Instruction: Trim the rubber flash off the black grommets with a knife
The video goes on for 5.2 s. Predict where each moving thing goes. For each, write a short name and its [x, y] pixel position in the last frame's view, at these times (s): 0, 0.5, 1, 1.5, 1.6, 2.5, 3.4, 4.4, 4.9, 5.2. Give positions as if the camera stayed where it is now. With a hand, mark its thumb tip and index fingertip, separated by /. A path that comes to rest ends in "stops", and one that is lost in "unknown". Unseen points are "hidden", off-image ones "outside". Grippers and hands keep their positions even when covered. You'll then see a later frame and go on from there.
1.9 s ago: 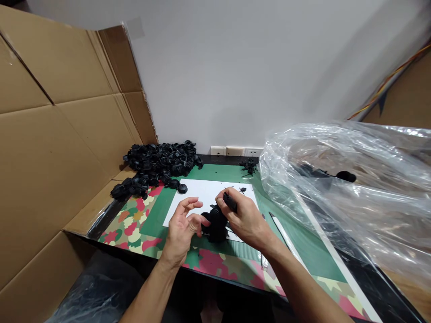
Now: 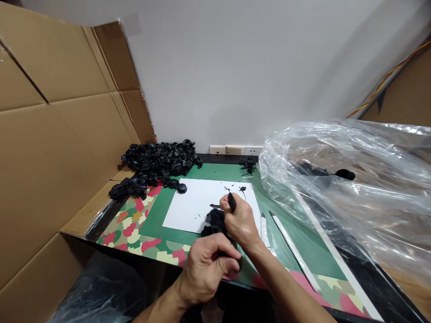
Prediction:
black pen-shaped trimming knife: [232, 203] [235, 209] [222, 214] [211, 216] [214, 214] [234, 191] [254, 220] [249, 234] [246, 234] [243, 235]
round black rubber grommet: [203, 219] [199, 219] [202, 210] [207, 217] [209, 213] [187, 217] [193, 219] [201, 218] stops
ragged black rubber flash cluster: [214, 223] [214, 229] [215, 233] [213, 234] [214, 234] [229, 224] [229, 209] stops
left hand: [233, 248]/[231, 248] [198, 216]/[200, 211] [194, 203]/[204, 205] [208, 208]/[204, 209] [208, 209]/[203, 209] [184, 205]/[192, 214] [189, 209]/[195, 221] [202, 217]/[196, 220] [203, 219]/[201, 220] [201, 217]/[203, 220]
right hand: [222, 201]/[224, 208] [226, 207]/[220, 202] [209, 211]/[204, 206] [215, 215]/[210, 217] [217, 210]/[214, 213] [226, 191]/[225, 190] [231, 218]/[230, 216] [225, 226]/[219, 221] [219, 228]/[217, 226] [216, 229]/[215, 227]

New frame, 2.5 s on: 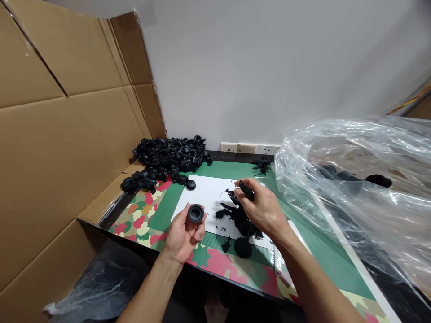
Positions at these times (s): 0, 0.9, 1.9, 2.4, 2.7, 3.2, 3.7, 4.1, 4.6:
black pen-shaped trimming knife: [246, 190] [268, 223] [262, 237] [258, 236] [256, 237] [254, 243] [259, 230] [259, 232] [252, 234]
round black rubber grommet: [195, 214] [202, 216] [210, 215] [210, 217] [209, 217] [211, 220] [205, 218] [205, 217] [208, 218]
ragged black rubber flash cluster: [241, 224] [244, 210] stops
left hand: [193, 202]/[201, 211] [198, 205]/[204, 218] [212, 215]/[205, 217] [213, 217]/[210, 217] [211, 215]/[212, 218] [212, 215]/[213, 220] [207, 213]/[207, 213] [207, 214]/[206, 213] [211, 214]/[210, 218]
right hand: [238, 189]/[236, 189] [243, 218]/[242, 216] [236, 226]/[230, 220] [229, 227]/[227, 225] [226, 228]/[225, 226] [234, 222]/[228, 222] [233, 223]/[230, 220] [231, 226]/[229, 223] [225, 226]/[221, 225]

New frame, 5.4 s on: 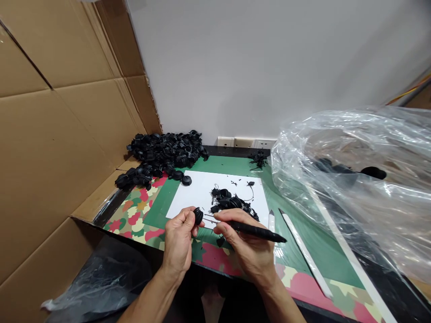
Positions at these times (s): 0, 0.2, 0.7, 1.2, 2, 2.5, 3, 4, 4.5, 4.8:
black pen-shaped trimming knife: [251, 231] [244, 230] [241, 240] [260, 228] [243, 236] [260, 226] [248, 232] [255, 223] [245, 234] [240, 241]
left hand: [198, 210]/[199, 210] [199, 211]/[200, 211] [200, 210]/[202, 218] [196, 210]/[199, 211] [200, 212]/[197, 230] [199, 210]/[201, 221] [200, 213]/[197, 231] [197, 211]/[200, 224] [198, 213]/[201, 231] [200, 213]/[204, 230]
right hand: [220, 222]/[217, 220] [215, 223]/[212, 221] [215, 225]/[208, 225] [227, 218]/[224, 215] [215, 226]/[209, 226] [228, 217]/[225, 215] [219, 224]/[215, 223] [226, 217]/[223, 218] [217, 224]/[213, 223] [215, 228]/[209, 229]

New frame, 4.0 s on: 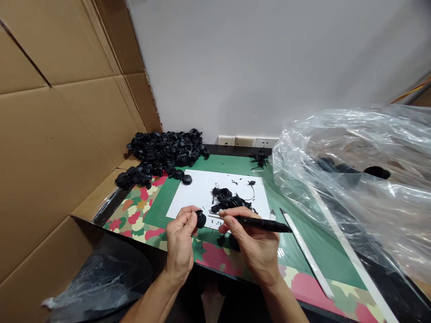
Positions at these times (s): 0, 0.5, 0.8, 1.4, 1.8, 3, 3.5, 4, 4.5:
black pen-shaped trimming knife: [257, 223] [246, 234] [241, 241] [265, 227] [246, 230] [232, 212] [237, 219] [257, 228] [257, 231]
left hand: [197, 210]/[200, 223] [199, 213]/[201, 231] [200, 213]/[205, 230] [197, 209]/[203, 219] [197, 211]/[199, 233] [202, 208]/[205, 219] [208, 212]/[207, 225] [202, 207]/[205, 219] [203, 212]/[204, 226]
right hand: [226, 217]/[224, 217] [217, 224]/[214, 223] [215, 228]/[209, 229] [231, 218]/[229, 216] [217, 224]/[214, 223] [211, 216]/[213, 215] [212, 219]/[210, 218] [230, 217]/[222, 212] [229, 224]/[222, 217]

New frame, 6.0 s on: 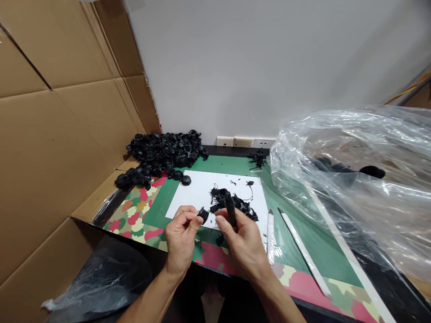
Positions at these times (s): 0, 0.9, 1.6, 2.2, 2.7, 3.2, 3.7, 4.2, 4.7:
black pen-shaped trimming knife: [231, 212] [220, 213] [223, 212] [219, 212] [220, 210] [221, 208] [261, 208] [254, 225] [248, 222]
left hand: [202, 214]/[201, 223] [197, 208]/[201, 213] [197, 208]/[198, 218] [194, 207]/[196, 219] [202, 215]/[202, 223] [198, 215]/[199, 220] [195, 215]/[196, 221] [199, 218]/[200, 224] [201, 218]/[204, 223]
right hand: [217, 215]/[216, 219] [208, 217]/[207, 224] [208, 213]/[210, 221] [205, 215]/[207, 222] unknown

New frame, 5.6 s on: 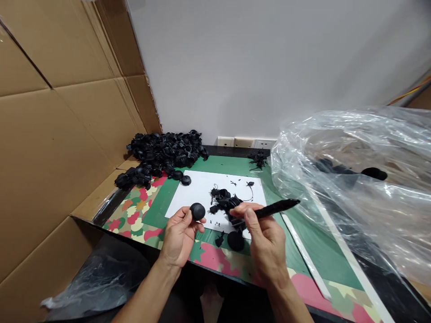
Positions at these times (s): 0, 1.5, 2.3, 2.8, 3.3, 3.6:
black pen-shaped trimming knife: [268, 211] [233, 218] [233, 218] [273, 219] [262, 226] [259, 229]
round black rubber grommet: [197, 212] [208, 215] stops
left hand: [196, 210]/[197, 213] [213, 220]/[211, 222] [208, 215]/[206, 208] [207, 218]/[203, 220] [210, 220]/[206, 219] [211, 219]/[206, 218]
right hand: [248, 208]/[240, 212] [215, 218]/[216, 223] [217, 218]/[217, 227] [247, 215]/[238, 211] [229, 221]/[229, 220] [226, 223]/[225, 222]

